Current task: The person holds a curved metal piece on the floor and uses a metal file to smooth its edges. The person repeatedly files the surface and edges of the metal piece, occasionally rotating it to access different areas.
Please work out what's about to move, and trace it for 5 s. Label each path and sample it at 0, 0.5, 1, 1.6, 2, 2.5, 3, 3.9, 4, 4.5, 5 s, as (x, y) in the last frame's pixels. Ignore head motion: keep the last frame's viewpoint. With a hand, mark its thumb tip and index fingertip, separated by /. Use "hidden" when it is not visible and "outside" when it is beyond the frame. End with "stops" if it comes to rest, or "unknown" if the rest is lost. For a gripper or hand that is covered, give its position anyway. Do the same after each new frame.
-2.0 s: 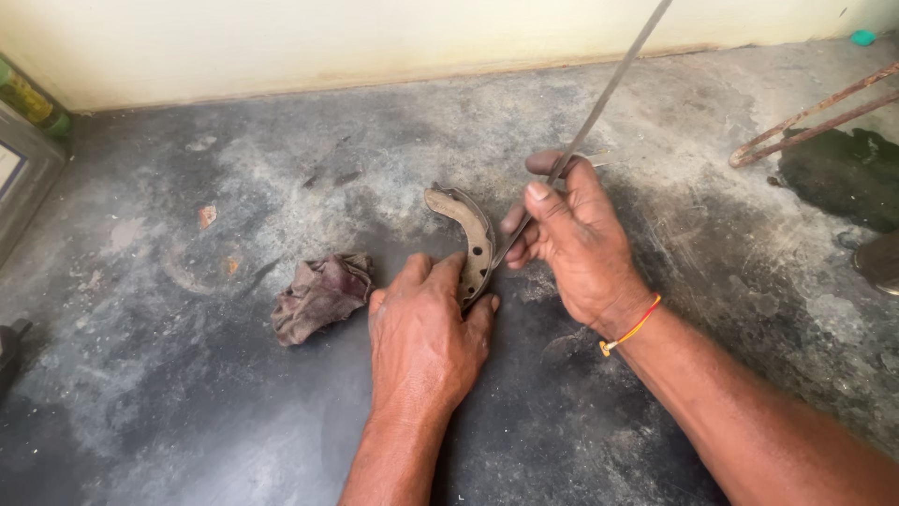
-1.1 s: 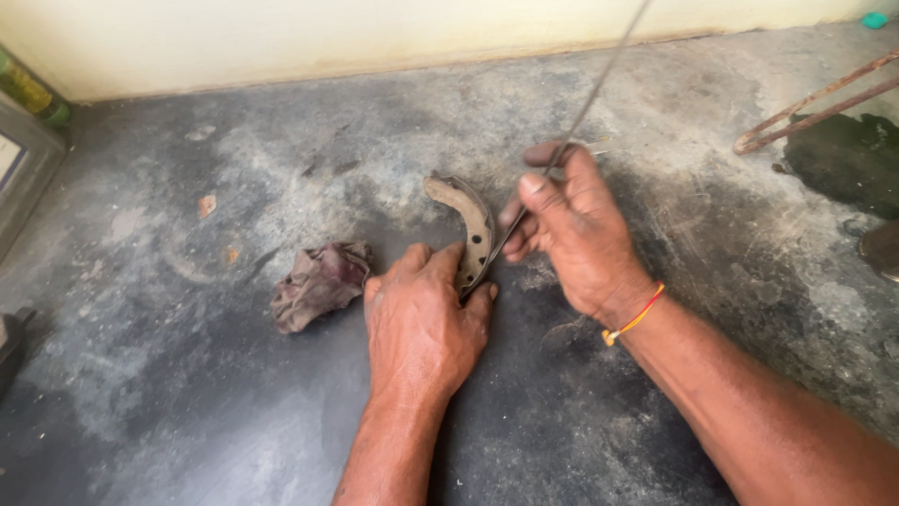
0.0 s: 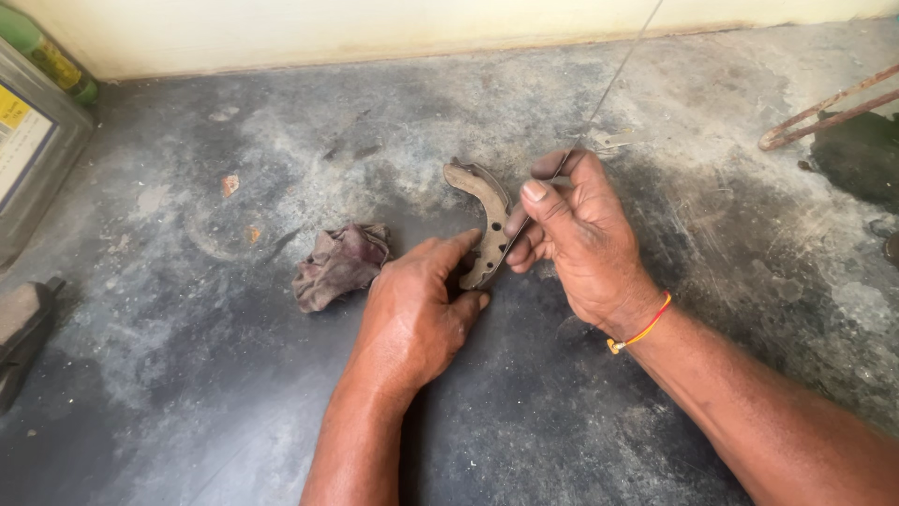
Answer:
curved metal brake shoe: (496, 208) (495, 203) (501, 200) (500, 200) (506, 205) (508, 201) (514, 202) (513, 200) (514, 200) (508, 223) (498, 223)
flat metal file (hacksaw blade): (583, 132) (575, 146) (573, 129) (573, 127) (587, 125) (610, 119) (629, 105) (621, 114) (615, 105) (539, 138) (526, 149)
left hand: (487, 304)/(479, 228) (490, 291)/(480, 247) (490, 287)/(486, 245) (491, 285)/(485, 246) (489, 287)/(487, 251) (490, 284)/(489, 249) (516, 288)/(485, 242) (513, 274)/(481, 251) (509, 272)/(480, 257) (509, 272)/(492, 287) (523, 287)/(496, 262)
right hand: (534, 185)/(535, 172) (525, 187)/(533, 179) (520, 183)/(530, 178) (517, 183)/(528, 179) (515, 184)/(534, 183) (530, 176)/(550, 178) (558, 157)/(572, 149) (548, 183)/(548, 165) (552, 174)/(559, 155) (530, 191)/(512, 170) (517, 205)/(502, 177)

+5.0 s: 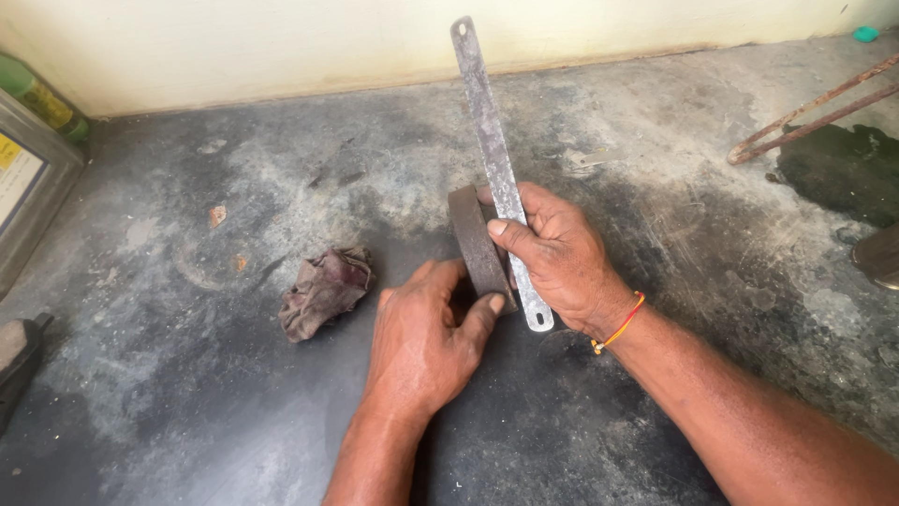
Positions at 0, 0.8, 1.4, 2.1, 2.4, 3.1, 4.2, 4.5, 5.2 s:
curved metal brake shoe: (476, 245) (493, 261) (470, 273) (445, 288) (453, 263) (453, 266) (462, 261) (435, 252) (446, 240)
flat metal file (hacksaw blade): (500, 173) (526, 159) (547, 151) (594, 147) (682, 142) (614, 166) (545, 173) (488, 240) (503, 242)
left hand: (501, 306)/(476, 282) (484, 271)/(468, 275) (431, 231)/(450, 219) (403, 214)/(415, 215) (412, 199)/(425, 205) (412, 198)/(423, 206) (407, 189)/(446, 192) (367, 193)/(395, 169) (386, 189)/(406, 155)
right hand: (494, 227)/(479, 200) (496, 231)/(500, 202) (544, 179)/(511, 198) (611, 159)/(543, 257) (674, 178)/(575, 271) (516, 234)/(545, 289) (536, 192)/(507, 189) (493, 246)/(478, 214) (496, 240)/(496, 164)

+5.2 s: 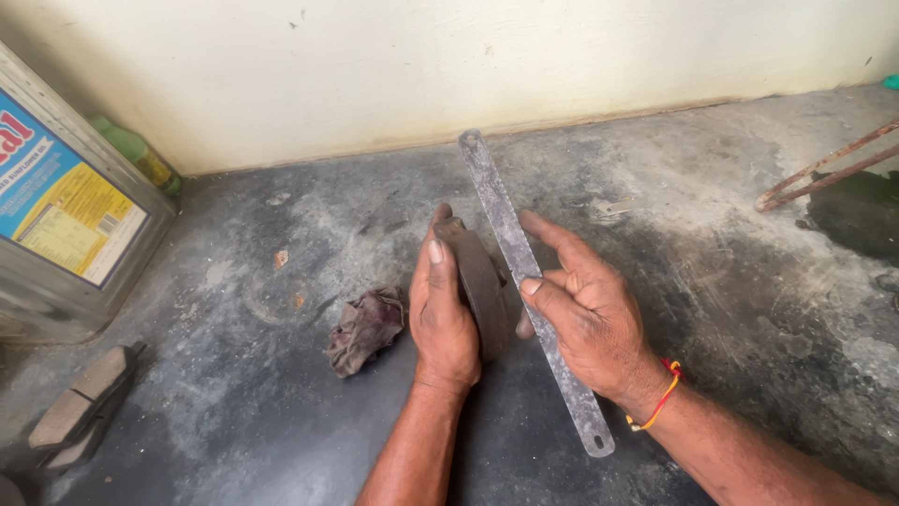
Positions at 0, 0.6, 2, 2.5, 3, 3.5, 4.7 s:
curved metal brake shoe: (480, 285) (499, 254) (505, 298) stops
flat metal file (hacksaw blade): (532, 288) (536, 283) (555, 297) (555, 301) (559, 308) stops
left hand: (429, 243)/(446, 210) (515, 269)/(474, 219) (526, 328)/(504, 294) (516, 329)/(501, 311) stops
right hand: (526, 287)/(525, 219) (525, 279)/(533, 216) (540, 278)/(524, 239) (540, 278)/(524, 239) (538, 289)/(522, 243) (532, 286)/(519, 242) (541, 287)/(532, 244)

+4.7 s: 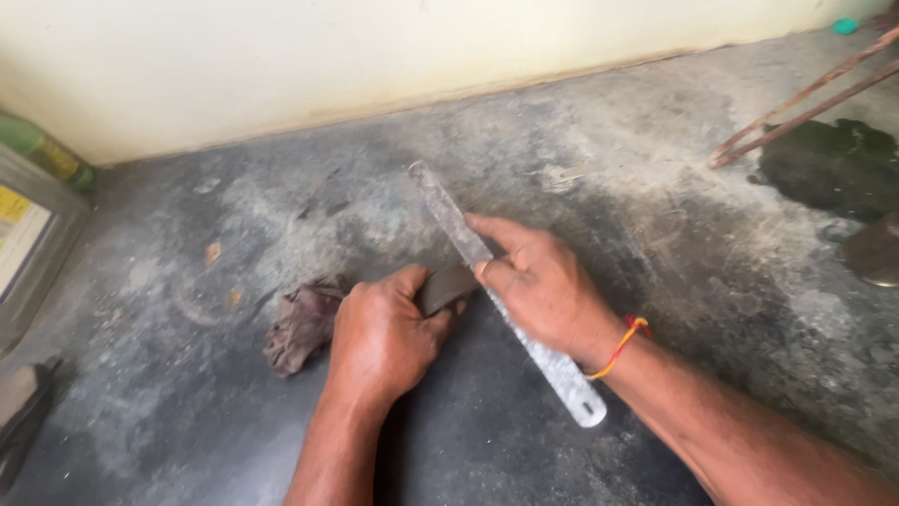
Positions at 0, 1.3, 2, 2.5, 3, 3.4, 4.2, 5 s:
right hand: (483, 265)/(474, 219) (481, 269)/(473, 223) (467, 255)/(460, 211) (475, 261)/(465, 218) (459, 262)/(450, 214) (467, 270)/(453, 216) (467, 271)/(459, 225) (480, 260)/(471, 221)

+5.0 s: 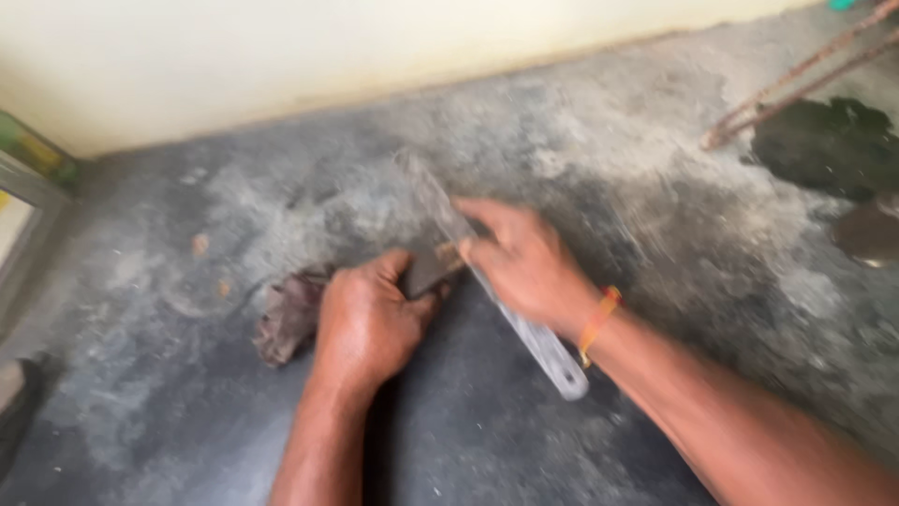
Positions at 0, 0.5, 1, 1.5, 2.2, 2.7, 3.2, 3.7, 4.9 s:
flat metal file (hacksaw blade): (486, 271) (487, 272) (552, 211) (616, 138) (532, 305) (523, 301) (519, 299) (525, 302) (522, 306)
left hand: (442, 286)/(424, 268) (440, 290)/(419, 283) (443, 295)/(426, 287) (466, 292)/(426, 289) (458, 284)/(426, 268) (458, 285)/(422, 279) (462, 284)/(427, 269) (454, 279)/(418, 278) (457, 277)/(420, 268)
right hand: (469, 244)/(459, 205) (471, 250)/(468, 215) (543, 161)/(514, 151) (562, 127)/(567, 106) (488, 266)/(472, 209) (489, 267)/(471, 212) (482, 262)/(464, 207) (482, 264)/(465, 208) (487, 266)/(466, 215)

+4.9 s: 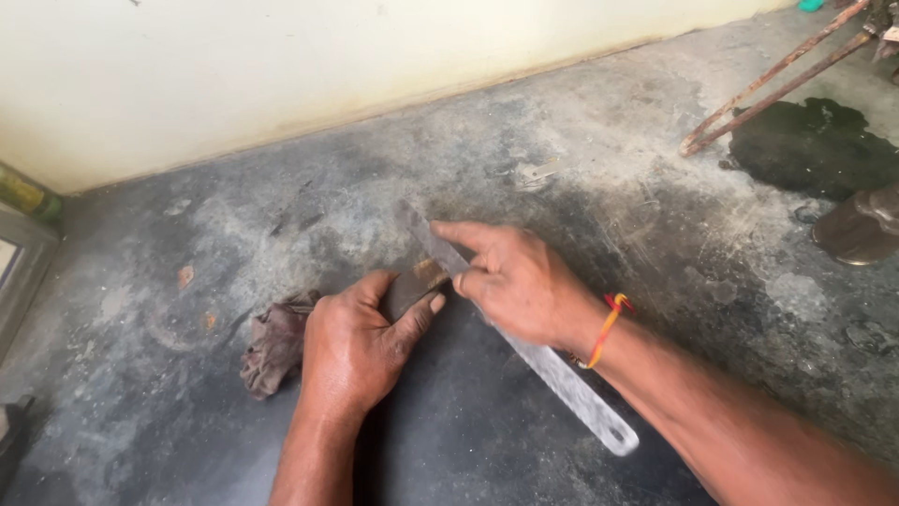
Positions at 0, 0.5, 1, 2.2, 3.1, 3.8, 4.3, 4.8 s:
flat metal file (hacksaw blade): (511, 323) (504, 319) (510, 320) (501, 332) (498, 349) (495, 347) (478, 343) (475, 358)
left hand: (443, 298)/(407, 290) (434, 306)/(404, 297) (439, 307)/(411, 294) (440, 311)/(413, 300) (439, 313)/(408, 308) (435, 310)/(408, 305) (429, 310)/(406, 311) (436, 310)/(403, 303)
right hand: (474, 285)/(452, 234) (466, 282)/(443, 229) (460, 279)/(441, 226) (452, 293)/(429, 233) (452, 297)/(436, 237) (443, 290)/(429, 231) (430, 295)/(413, 238) (433, 305)/(410, 242)

